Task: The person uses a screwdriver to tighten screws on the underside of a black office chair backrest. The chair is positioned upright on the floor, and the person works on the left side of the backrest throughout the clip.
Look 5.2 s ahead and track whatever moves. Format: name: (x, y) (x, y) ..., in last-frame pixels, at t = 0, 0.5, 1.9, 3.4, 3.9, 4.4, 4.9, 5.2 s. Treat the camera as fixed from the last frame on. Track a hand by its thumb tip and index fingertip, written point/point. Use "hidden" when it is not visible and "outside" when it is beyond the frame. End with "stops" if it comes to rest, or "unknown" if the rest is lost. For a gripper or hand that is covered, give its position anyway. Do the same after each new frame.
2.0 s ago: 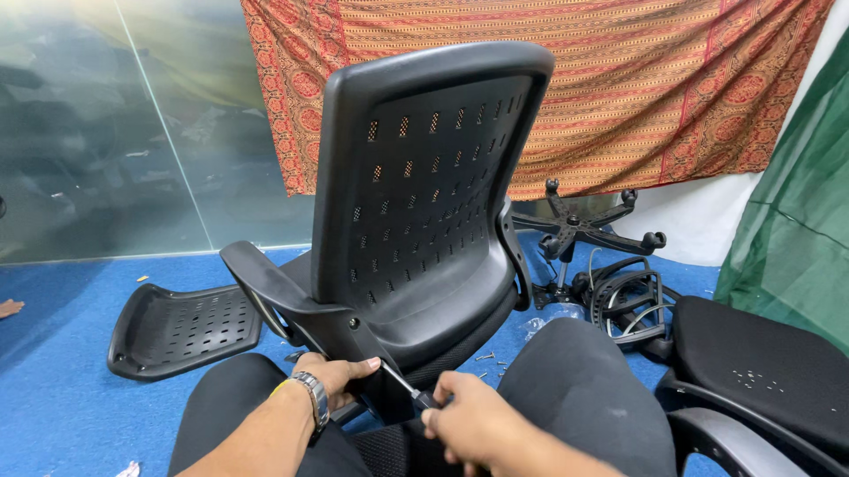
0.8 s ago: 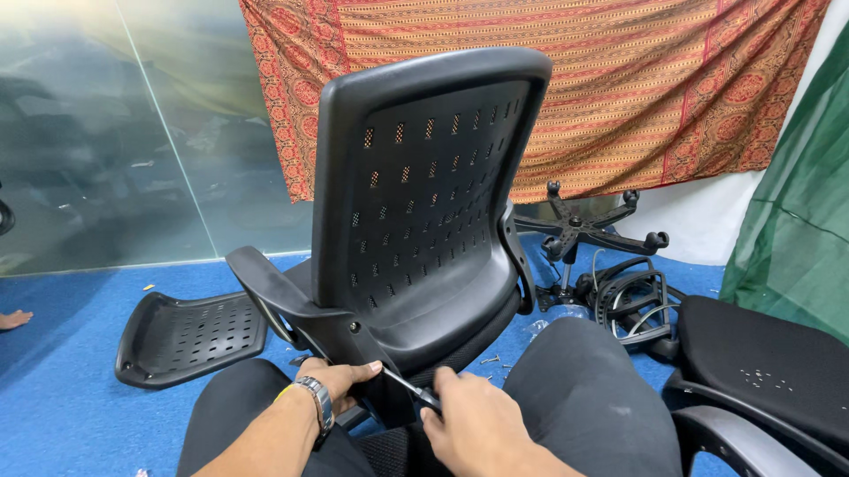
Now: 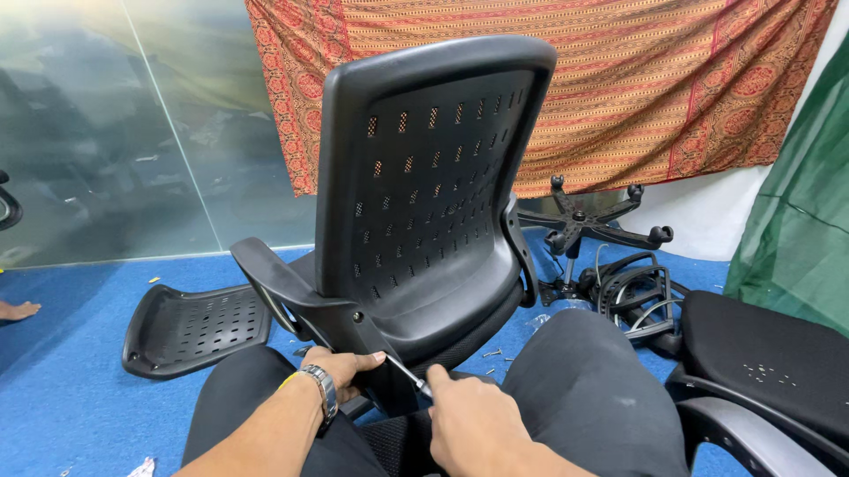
black-handled screwdriver: (424, 388) (426, 388) (427, 399) (423, 398) (423, 393) (413, 376) (427, 392) (429, 398)
left hand: (381, 355)/(360, 355) (380, 354)/(365, 358) (382, 354)/(339, 352) (380, 341)/(353, 351) (380, 344)/(351, 353) (379, 343)/(352, 353) stops
right hand: (436, 416)/(445, 395) (440, 395)/(444, 422) (435, 410)/(435, 415) (430, 406)/(436, 417) (430, 405)/(437, 414) (445, 416)/(429, 381) (435, 403)/(432, 417) (430, 416)/(443, 401)

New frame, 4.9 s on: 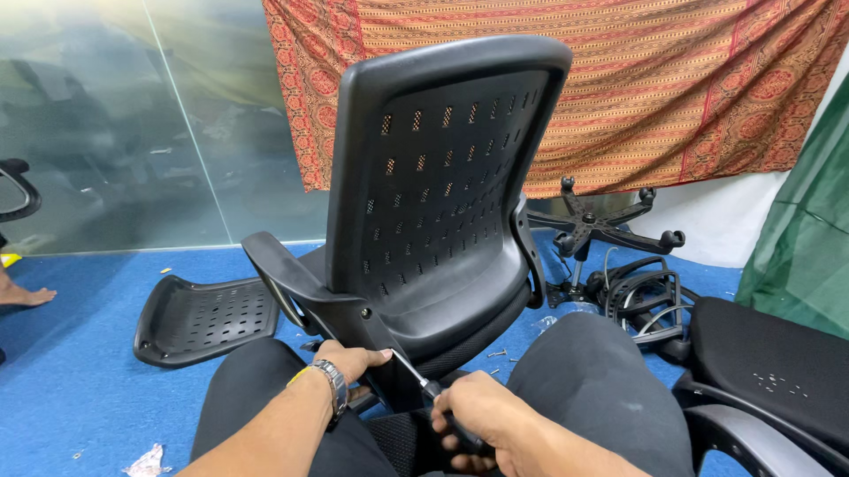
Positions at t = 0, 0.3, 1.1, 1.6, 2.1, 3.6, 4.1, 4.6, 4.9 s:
right hand: (440, 402)/(436, 416) (435, 415)/(448, 401) (433, 421)/(438, 388) (446, 413)/(446, 426) (442, 424)/(447, 396) (441, 419)/(447, 396) (444, 418)/(448, 421) (437, 421)/(456, 395) (449, 411)/(456, 406)

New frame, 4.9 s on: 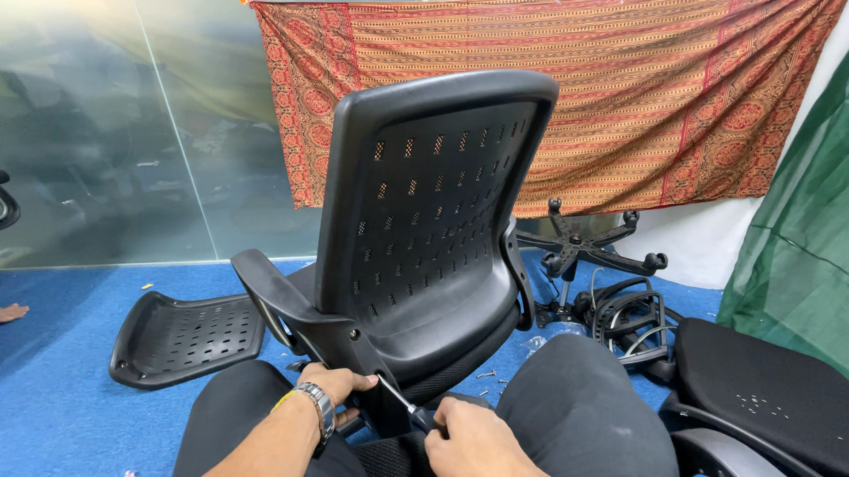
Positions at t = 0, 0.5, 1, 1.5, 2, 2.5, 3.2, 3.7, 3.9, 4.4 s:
left hand: (373, 378)/(348, 375) (373, 379)/(350, 375) (376, 374)/(350, 375) (379, 374)/(351, 375) (387, 372)/(346, 373) (386, 371)/(351, 375) (381, 364)/(359, 370) (375, 361)/(358, 360) stops
right hand: (437, 433)/(444, 427) (433, 425)/(439, 422) (429, 437)/(436, 407) (433, 449)/(436, 431) (438, 421)/(439, 433) (446, 423)/(452, 424) (434, 417)/(430, 438) (442, 445)/(434, 395) (428, 426)/(439, 421) (425, 431)/(438, 418)

